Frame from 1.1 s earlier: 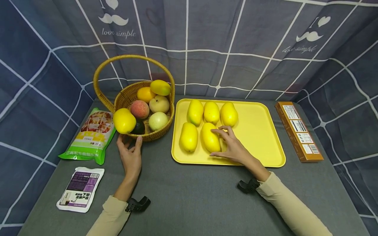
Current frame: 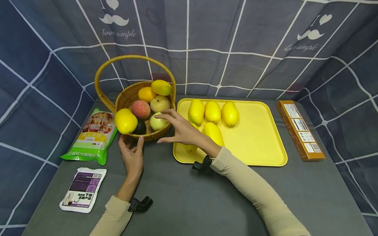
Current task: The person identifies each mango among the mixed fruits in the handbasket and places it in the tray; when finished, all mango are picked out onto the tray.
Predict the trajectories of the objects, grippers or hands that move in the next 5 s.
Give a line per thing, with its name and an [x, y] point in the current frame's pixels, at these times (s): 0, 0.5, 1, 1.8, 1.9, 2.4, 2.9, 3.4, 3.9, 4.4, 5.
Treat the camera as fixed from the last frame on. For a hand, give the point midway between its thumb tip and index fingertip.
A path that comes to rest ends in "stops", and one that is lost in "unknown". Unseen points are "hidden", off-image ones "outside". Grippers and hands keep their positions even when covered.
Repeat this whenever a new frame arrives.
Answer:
yellow mango: [126, 121] [126, 121] [126, 120] [136, 116] [140, 116] [159, 116] [176, 119] [200, 121] [231, 131] [234, 138] [233, 135]
right hand: [154, 130] [133, 122] [120, 122] [133, 120] [136, 121] [156, 121] [174, 124] [199, 126] [230, 136] [232, 143] [231, 141]

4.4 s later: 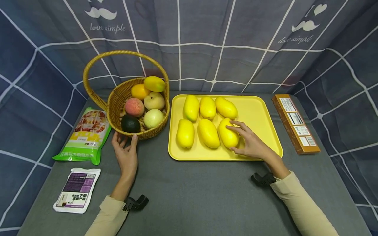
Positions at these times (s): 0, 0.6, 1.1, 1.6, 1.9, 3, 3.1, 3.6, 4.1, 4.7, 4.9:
yellow mango: [154, 84] [154, 84] [154, 84] [154, 84] [149, 86] [147, 87] [147, 87] [146, 89] [145, 90] [150, 101] [156, 103]
right hand: [228, 139] [227, 137] [178, 111] [139, 95] [135, 94] [142, 92] [142, 92] [139, 95] [140, 97] [147, 110] [153, 113]

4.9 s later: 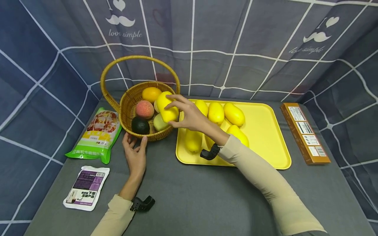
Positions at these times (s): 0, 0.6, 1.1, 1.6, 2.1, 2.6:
yellow mango: [168, 107] [198, 111] [226, 108] [245, 109] [257, 113] [254, 116]
right hand: [164, 116] [197, 121] [226, 117] [245, 118] [257, 118] [254, 121]

